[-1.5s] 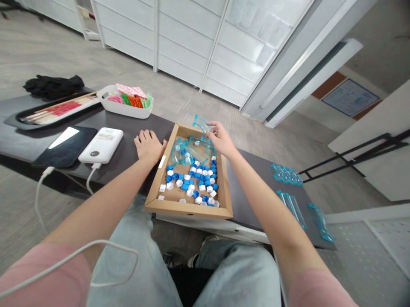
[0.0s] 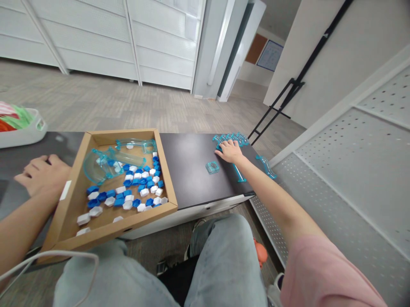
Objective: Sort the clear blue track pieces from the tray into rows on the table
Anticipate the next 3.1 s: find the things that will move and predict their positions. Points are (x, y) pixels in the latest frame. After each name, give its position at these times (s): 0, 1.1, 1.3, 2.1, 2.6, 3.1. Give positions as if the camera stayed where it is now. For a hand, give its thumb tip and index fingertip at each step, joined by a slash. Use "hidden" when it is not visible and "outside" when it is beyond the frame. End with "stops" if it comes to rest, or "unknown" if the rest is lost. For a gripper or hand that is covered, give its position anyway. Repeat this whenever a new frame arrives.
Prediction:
clear blue straight track piece: (129, 159) (122, 157) (121, 157) (134, 141) (120, 172) (144, 198)
clear blue straight track piece: hidden hidden hidden (126, 155) (111, 183) (133, 191)
left hand: (53, 157)/(53, 160) (76, 161)/(54, 157) stops
right hand: (215, 151)/(220, 147) (108, 177)/(110, 165) (112, 154)/(116, 160) (153, 129)/(140, 141) (133, 157)/(129, 173) (157, 186)/(155, 196)

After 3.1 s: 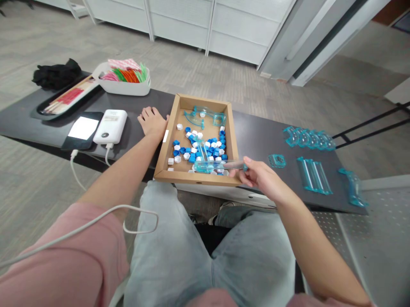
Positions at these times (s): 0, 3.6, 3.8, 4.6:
clear blue straight track piece: (221, 165) (323, 177) (327, 177) (327, 177)
right hand: (237, 159)/(228, 167) (316, 191)/(313, 179) (323, 193)/(325, 178) (197, 159)/(201, 150)

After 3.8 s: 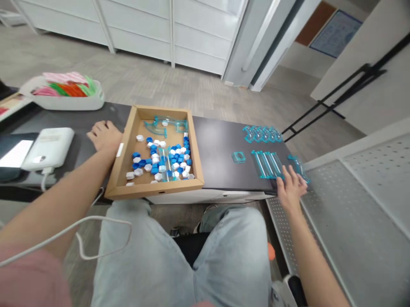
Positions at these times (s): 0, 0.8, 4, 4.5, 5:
clear blue straight track piece: (167, 164) (169, 158) (248, 164) (248, 164) (249, 160)
left hand: (114, 127)/(108, 126) (125, 129)/(110, 122) unknown
right hand: (278, 178)/(277, 165) (162, 168)/(167, 158) (253, 175)/(252, 164) (252, 177)/(252, 165) (235, 170)/(235, 159)

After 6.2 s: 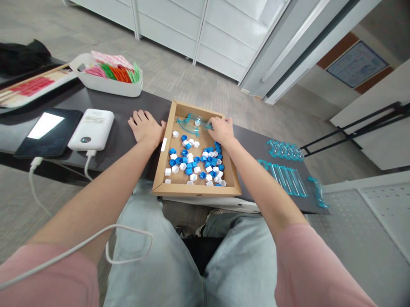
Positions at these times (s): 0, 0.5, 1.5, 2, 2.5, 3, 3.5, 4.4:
clear blue square track piece: (210, 125) (233, 123) (263, 183) (262, 181) hidden hidden hidden (263, 182)
clear blue curved track piece: (186, 128) (186, 128) (186, 128) (186, 128) (186, 128) (185, 125) (230, 111) (254, 145)
left hand: (160, 123)/(145, 111) (161, 122)/(144, 113) (150, 119)/(141, 115) (153, 118)/(141, 114) (160, 122)/(143, 114) (160, 122)/(144, 112) (161, 123)/(144, 114) (149, 118)/(142, 116)
right hand: (212, 128)/(209, 125) (229, 123)/(227, 116) (268, 183)/(262, 173) (261, 185)/(264, 176) (234, 158)/(231, 154) (193, 132)/(190, 131) (231, 117)/(235, 124) (256, 150)/(252, 147)

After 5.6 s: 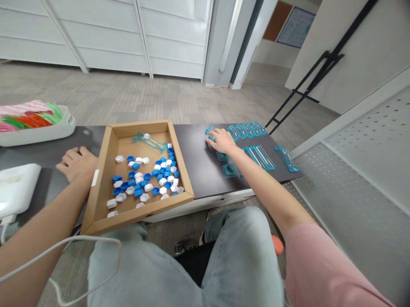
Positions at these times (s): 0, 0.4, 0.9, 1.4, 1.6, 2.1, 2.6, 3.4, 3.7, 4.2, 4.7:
clear blue curved track piece: (211, 135) (216, 133) (223, 132) (225, 134) (225, 134) (226, 134) (225, 134) (223, 134) stops
right hand: (207, 140)/(207, 134) (212, 140)/(213, 135) (215, 137)/(219, 133) (221, 144)/(223, 138) (226, 156)/(226, 151) (215, 141)/(217, 141) (221, 141)/(222, 139) (224, 135)/(226, 128) (223, 136)/(223, 129) (217, 135)/(222, 127) (219, 138)/(222, 132)

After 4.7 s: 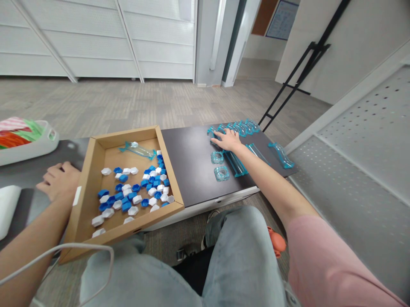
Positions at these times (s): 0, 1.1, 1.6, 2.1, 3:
right hand: (211, 139)/(214, 133) (215, 138)/(218, 132) (211, 178)/(209, 166) (208, 175)/(212, 158) (211, 177)/(214, 159)

